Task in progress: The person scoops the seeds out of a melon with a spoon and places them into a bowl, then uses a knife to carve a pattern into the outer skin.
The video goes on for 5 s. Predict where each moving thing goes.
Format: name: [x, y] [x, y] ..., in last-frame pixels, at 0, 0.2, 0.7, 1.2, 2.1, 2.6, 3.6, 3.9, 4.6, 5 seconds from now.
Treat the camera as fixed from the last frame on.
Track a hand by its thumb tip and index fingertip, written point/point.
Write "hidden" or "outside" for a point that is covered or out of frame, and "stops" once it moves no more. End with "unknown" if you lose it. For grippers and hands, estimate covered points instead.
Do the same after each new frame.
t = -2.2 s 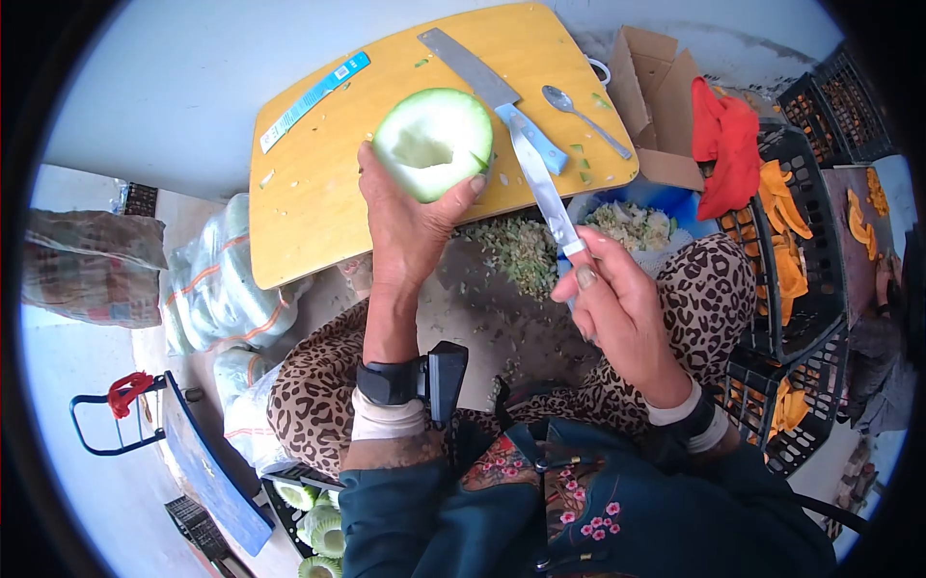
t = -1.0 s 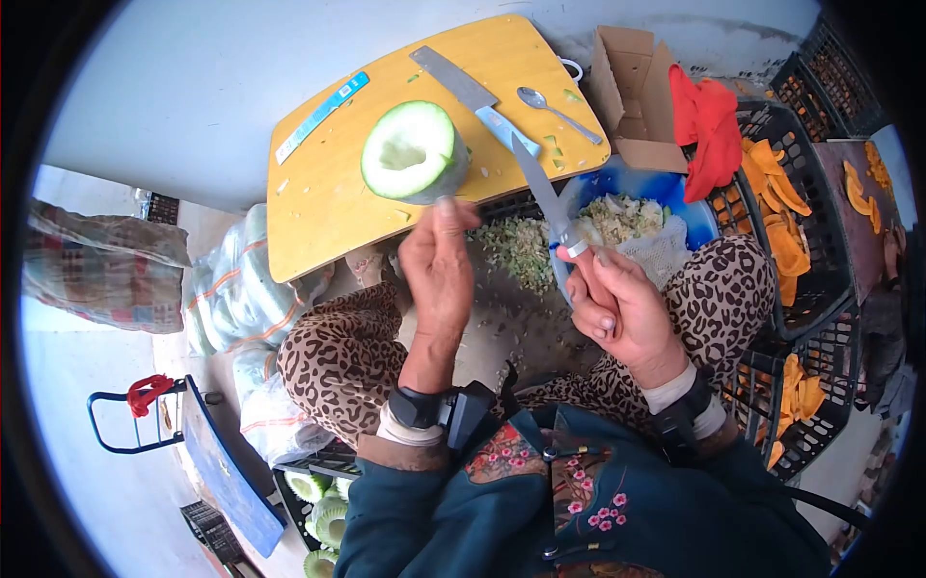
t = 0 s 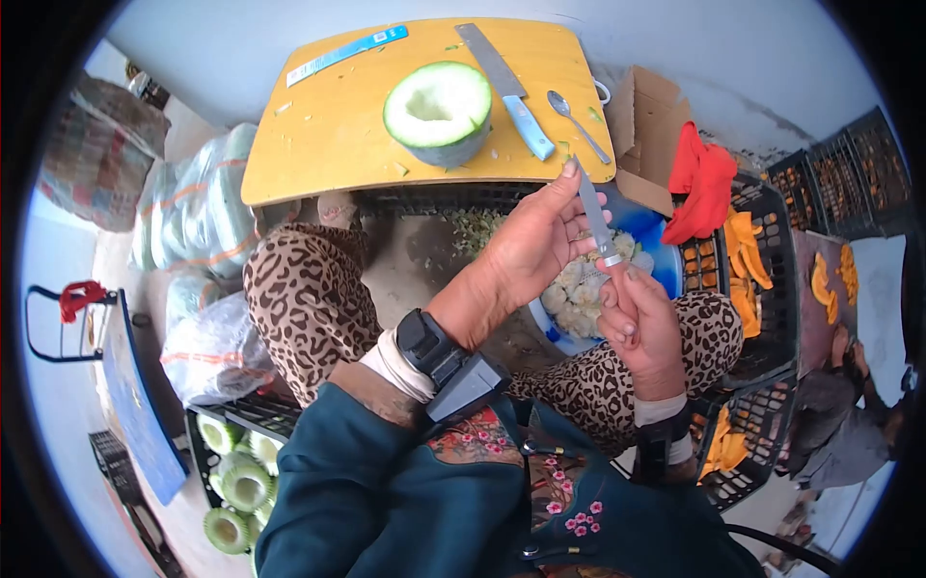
hollowed green melon half: [438, 113] [438, 113] [438, 113] [458, 109] [443, 103] [450, 104] [452, 105] [461, 106] stops
small pointed paring knife: [596, 221] [628, 212] [596, 147] [523, 128] [525, 102] [504, 105] [504, 122] [506, 121] [515, 139] [516, 140]
left hand: [564, 161]/[599, 185] [570, 179]/[598, 210] [495, 181]/[490, 174] [438, 82]/[387, 89] [400, 46]/[408, 80] [411, 55]/[405, 78] [417, 58]/[403, 76] [436, 60]/[406, 73] [446, 71]/[407, 76] [450, 82]/[402, 81]
right hand: [631, 269]/[602, 265] [652, 260]/[627, 251] [620, 187]/[611, 180] [549, 149]/[541, 148] [551, 134]/[548, 118] [539, 160]/[530, 123] [543, 192]/[527, 147] [551, 203]/[537, 152] [554, 221]/[541, 167] [554, 229]/[542, 169]

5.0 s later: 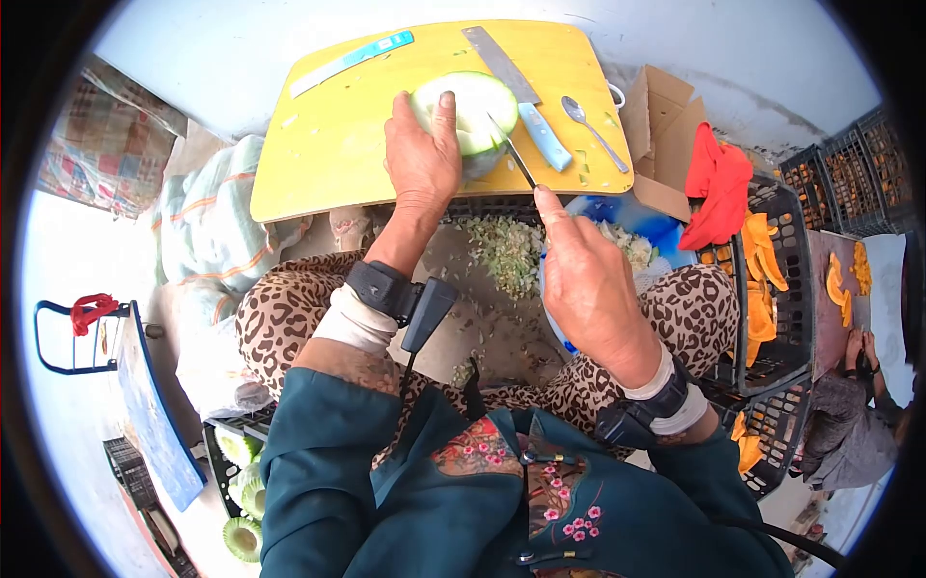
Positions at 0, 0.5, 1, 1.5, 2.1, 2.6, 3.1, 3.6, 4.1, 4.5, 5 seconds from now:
small pointed paring knife: [518, 159] [522, 164] [514, 151] [519, 143] [498, 151] [501, 154] [500, 154] [507, 181] [527, 211] [503, 179] [500, 174]
left hand: [448, 97]/[401, 95] [459, 107]/[405, 96] [455, 102]/[404, 96] [469, 105]/[420, 88] [430, 100]/[403, 93] [433, 99]/[408, 92] [427, 102]/[405, 93] [427, 104]/[411, 92] [415, 98]/[397, 94] stops
right hand: [560, 251]/[546, 189] [561, 249]/[546, 190] [549, 233]/[537, 173] [558, 215]/[541, 166] [529, 232]/[515, 167] [533, 240]/[518, 176] [529, 238]/[523, 178] [543, 273]/[531, 214] [559, 283]/[559, 232] [534, 247]/[530, 198] [538, 250]/[526, 204]

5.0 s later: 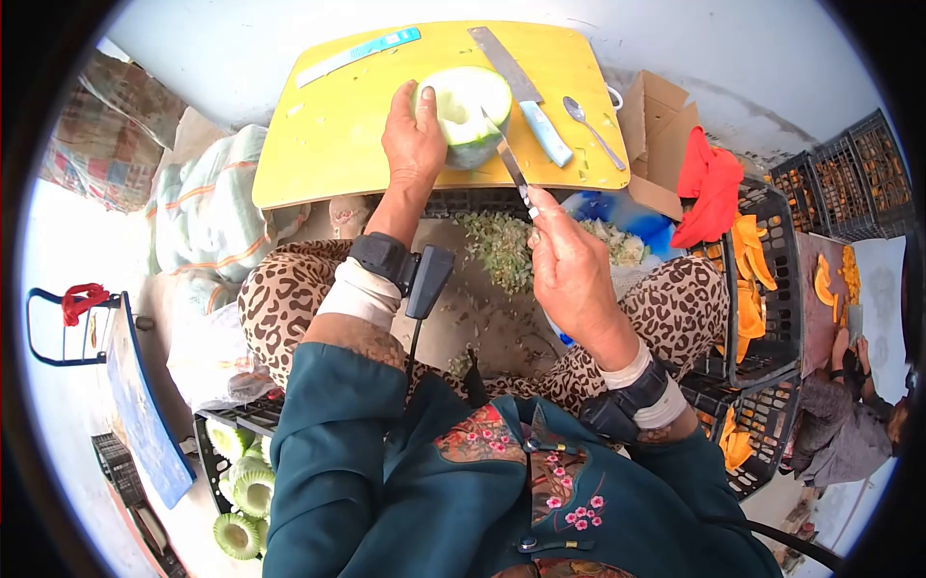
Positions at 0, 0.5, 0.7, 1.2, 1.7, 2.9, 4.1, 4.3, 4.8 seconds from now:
small pointed paring knife: [511, 163] [512, 164] [512, 159] [504, 135] [506, 155] [511, 165] [515, 169] [517, 168] [524, 166]
right hand: [545, 236]/[535, 192] [547, 237]/[537, 192] [548, 240]/[538, 191] [533, 220]/[526, 165] [529, 237]/[524, 184] [552, 240]/[538, 194] [552, 242]/[539, 196] [552, 247]/[544, 191] [567, 237]/[549, 195]

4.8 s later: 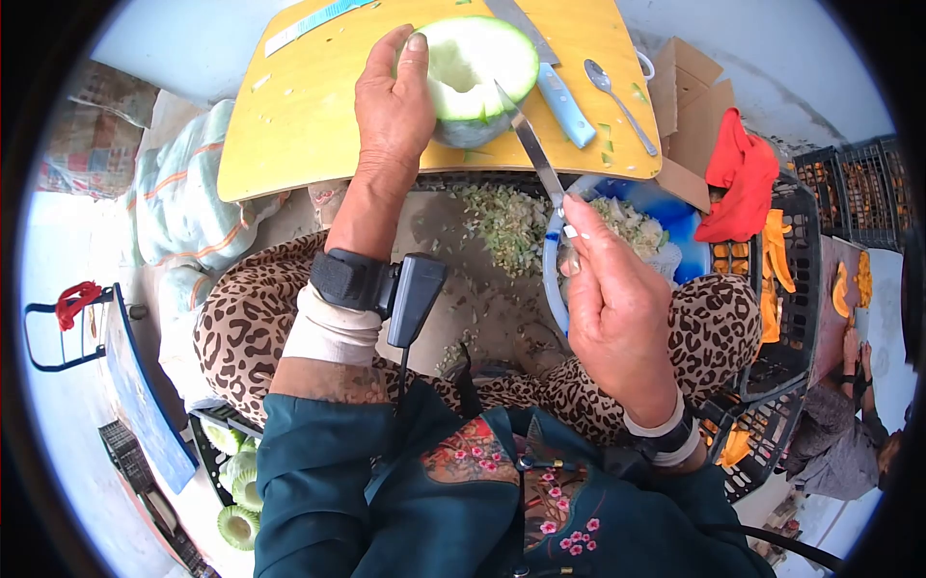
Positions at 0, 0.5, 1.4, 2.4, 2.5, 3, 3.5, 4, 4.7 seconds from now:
hollowed green melon half: [476, 81] [477, 80] [478, 79] [473, 80] [467, 78] [460, 81] stops
small pointed paring knife: [537, 158] [538, 159] [533, 133] [513, 131] [521, 156] [550, 143] [538, 163] [540, 175] [613, 171]
right hand: [588, 258]/[570, 204] [583, 256]/[572, 202] [579, 251]/[564, 185] [545, 247]/[541, 181] [556, 256]/[550, 192] [578, 242]/[575, 189] [565, 250]/[566, 197] [572, 272]/[569, 214] [629, 268]/[634, 210]

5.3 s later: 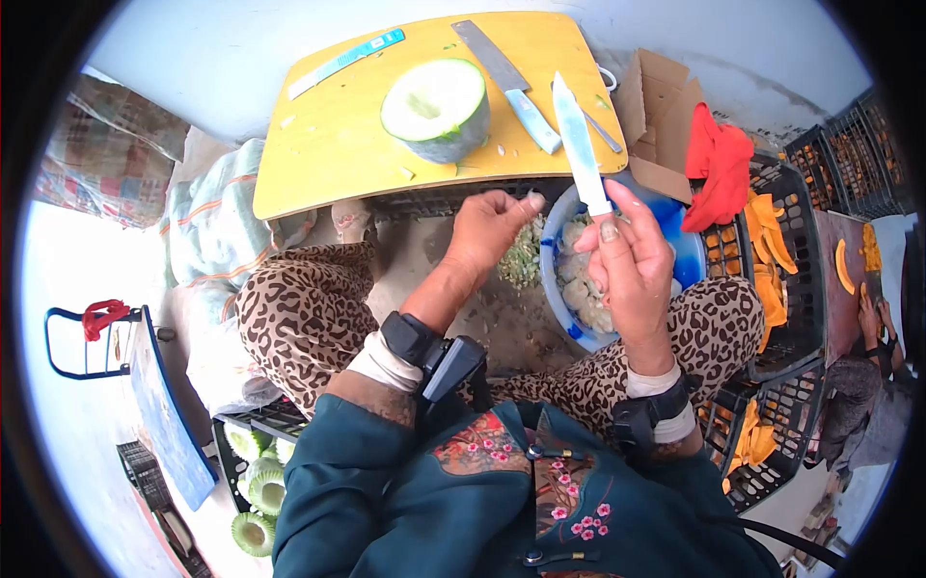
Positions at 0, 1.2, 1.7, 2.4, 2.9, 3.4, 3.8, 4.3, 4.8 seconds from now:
hollowed green melon half: [437, 110] [439, 110] [446, 109] [455, 106] [457, 105] [462, 107] [466, 108] [446, 109] [445, 108]
small pointed paring knife: [580, 152] [481, 159] [476, 155] [487, 154] [477, 125] [484, 129] [509, 177] [482, 159] [480, 155]
left hand: [538, 207]/[520, 224] [380, 87]/[385, 91] [400, 91]/[398, 86] [434, 92]/[413, 81] [433, 96]/[414, 82] [436, 93]/[418, 78] [442, 95]/[427, 76] [421, 89]/[408, 77] [420, 90]/[409, 78]
right hand: [603, 226]/[603, 188] [524, 223]/[509, 180] [522, 229]/[505, 179] [533, 228]/[513, 177] [518, 209]/[504, 156] [524, 221]/[512, 165] [539, 276]/[532, 222] [523, 238]/[506, 181] [519, 233]/[503, 175]

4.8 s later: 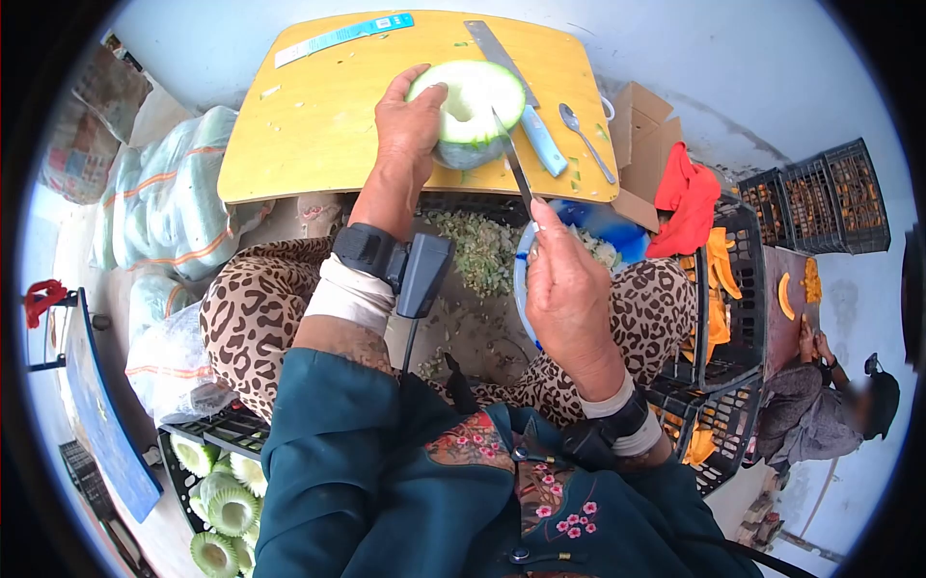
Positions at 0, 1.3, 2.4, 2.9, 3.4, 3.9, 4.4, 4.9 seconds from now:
small pointed paring knife: [517, 173] [506, 135] [513, 185] [570, 163] [494, 219] [520, 181] [517, 175] [523, 173]
right hand: [541, 257]/[541, 200] [521, 219]/[521, 157] [534, 273]/[534, 221] [567, 237]/[584, 186] [493, 292]/[503, 238] [537, 265]/[542, 213] [536, 271]/[538, 212] [540, 281]/[539, 214]

